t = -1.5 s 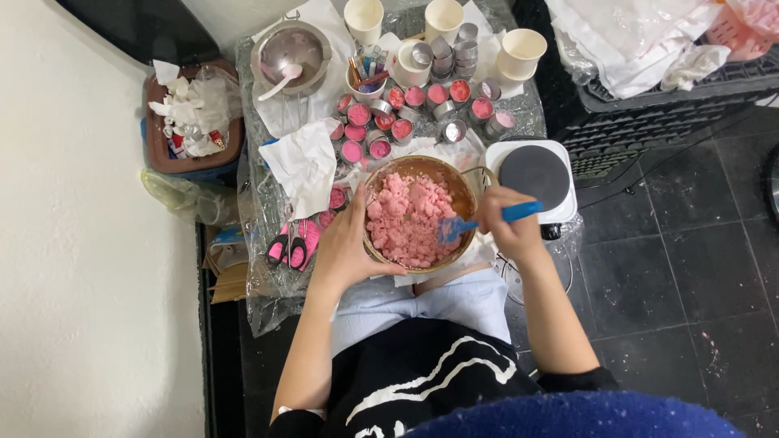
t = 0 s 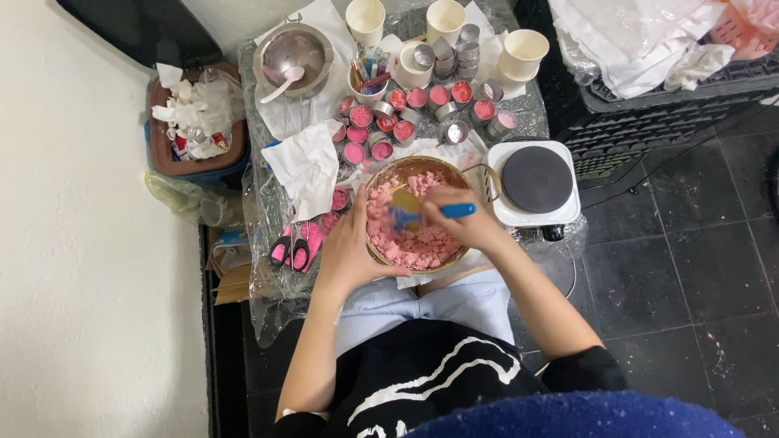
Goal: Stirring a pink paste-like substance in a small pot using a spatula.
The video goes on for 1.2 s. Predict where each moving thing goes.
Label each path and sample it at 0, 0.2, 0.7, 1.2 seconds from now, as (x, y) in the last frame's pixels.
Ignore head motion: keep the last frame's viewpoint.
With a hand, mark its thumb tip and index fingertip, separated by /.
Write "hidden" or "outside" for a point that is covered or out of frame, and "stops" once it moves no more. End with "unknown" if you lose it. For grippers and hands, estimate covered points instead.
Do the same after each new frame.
blue spatula: (432, 215) (457, 194) (441, 213) (486, 203)
right hand: (437, 203)/(436, 211) (449, 190)/(449, 201) (443, 200)/(448, 209) (478, 190)/(484, 192)

